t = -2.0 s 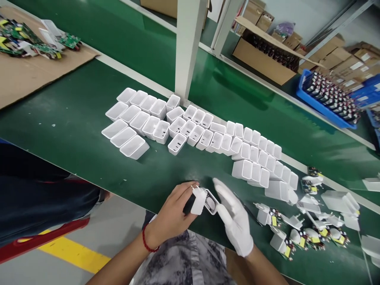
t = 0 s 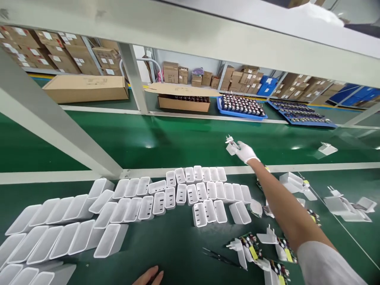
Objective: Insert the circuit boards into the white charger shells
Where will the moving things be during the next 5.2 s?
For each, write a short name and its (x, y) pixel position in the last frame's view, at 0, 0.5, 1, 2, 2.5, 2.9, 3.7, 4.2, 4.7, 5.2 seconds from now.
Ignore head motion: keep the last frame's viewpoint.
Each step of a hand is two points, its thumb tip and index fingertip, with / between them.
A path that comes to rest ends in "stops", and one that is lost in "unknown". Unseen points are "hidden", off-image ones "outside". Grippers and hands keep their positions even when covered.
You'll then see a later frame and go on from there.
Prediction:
white charger with plug cap: (232, 146) (288, 147) (288, 147) (288, 147) (288, 147) (288, 147) (288, 147) (288, 147) (288, 147) hidden
white charger shell: (199, 215) (202, 213) (173, 250) outside (166, 281) (167, 281) hidden hidden hidden (170, 284)
circuit board with plug cap: hidden hidden hidden (195, 273) (197, 264) outside outside outside outside outside

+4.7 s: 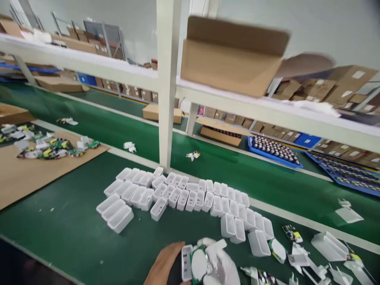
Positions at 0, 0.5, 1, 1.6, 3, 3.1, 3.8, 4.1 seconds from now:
white charger shell: hidden (191, 269) (190, 273) (190, 274) (197, 269) (199, 269) (207, 269) (194, 264)
circuit board with plug cap: (201, 264) (202, 267) (196, 263) (193, 264) (197, 261) (199, 261) (213, 256) (191, 256)

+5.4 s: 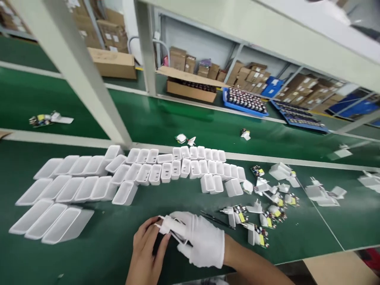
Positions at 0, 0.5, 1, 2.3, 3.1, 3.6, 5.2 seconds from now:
white charger shell: (177, 231) (245, 143) (319, 149) stops
circuit board with plug cap: (173, 227) (247, 139) (319, 145) stops
circuit board with yellow transformer and plug cap: (245, 135) (245, 135) (261, 134) (258, 173) stops
open cardboard box: hidden outside outside outside outside outside (362, 1)
left hand: (165, 234)/(168, 224) (195, 200)/(198, 184) (211, 180)/(216, 169) (264, 168)/(260, 161) unknown
right hand: (180, 249)/(161, 222) (239, 144)/(251, 126) (261, 130)/(267, 129) unknown

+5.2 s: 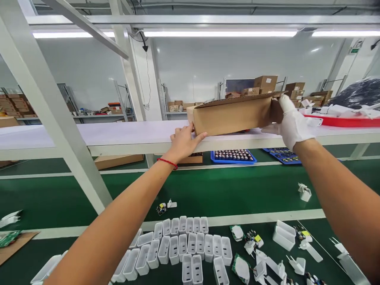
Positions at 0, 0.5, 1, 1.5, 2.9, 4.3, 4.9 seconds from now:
open cardboard box: (235, 116) (224, 114) (224, 114) (224, 114) hidden hidden hidden
circuit board with plug cap: (164, 207) (164, 207) (164, 207) (164, 207) hidden outside outside
white charger shell: (187, 268) (187, 268) (187, 268) (187, 268) outside outside outside
left hand: (206, 131)/(201, 128) (151, 151)/(151, 140) outside outside outside outside outside

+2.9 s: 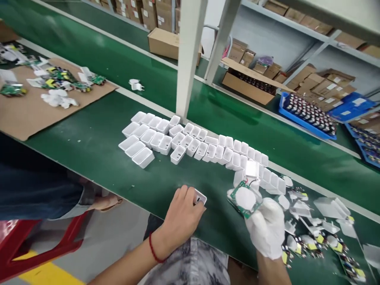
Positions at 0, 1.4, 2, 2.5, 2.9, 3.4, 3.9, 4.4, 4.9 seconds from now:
circuit board with plug cap: hidden (191, 176) (192, 176) (189, 175) (194, 184) (196, 186) (197, 173) (194, 179) (194, 184)
white charger shell: (199, 198) (195, 195) (195, 194) (195, 194) (198, 194) (197, 195) (199, 187) (196, 187) (197, 192)
left hand: (202, 204)/(200, 210) (200, 202)/(199, 184) (199, 200)/(199, 183) (199, 201)/(199, 184) (201, 203)/(199, 184) (201, 204)/(199, 187) (190, 204)/(187, 182) (182, 199)/(182, 183) (200, 204)/(196, 187)

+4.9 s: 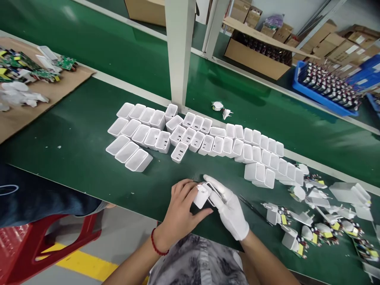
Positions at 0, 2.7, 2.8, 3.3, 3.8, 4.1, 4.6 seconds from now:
white charger shell: (207, 145) (200, 196) (200, 195) (210, 193) stops
circuit board with white pad and plug cap: (220, 108) (241, 210) (237, 210) (234, 197) (226, 198) (222, 194) (215, 191)
left hand: (210, 207)/(204, 189) (199, 205)/(197, 182) (201, 205)/(200, 179) (205, 207)/(200, 195) (213, 204)/(217, 181) (216, 203)/(214, 183) (216, 202)/(214, 182)
right hand: (213, 192)/(209, 178) (245, 217)/(247, 194) (241, 217)/(244, 193) (237, 210)/(241, 185) (231, 205)/(231, 189) (224, 203)/(228, 194) (218, 200)/(227, 191)

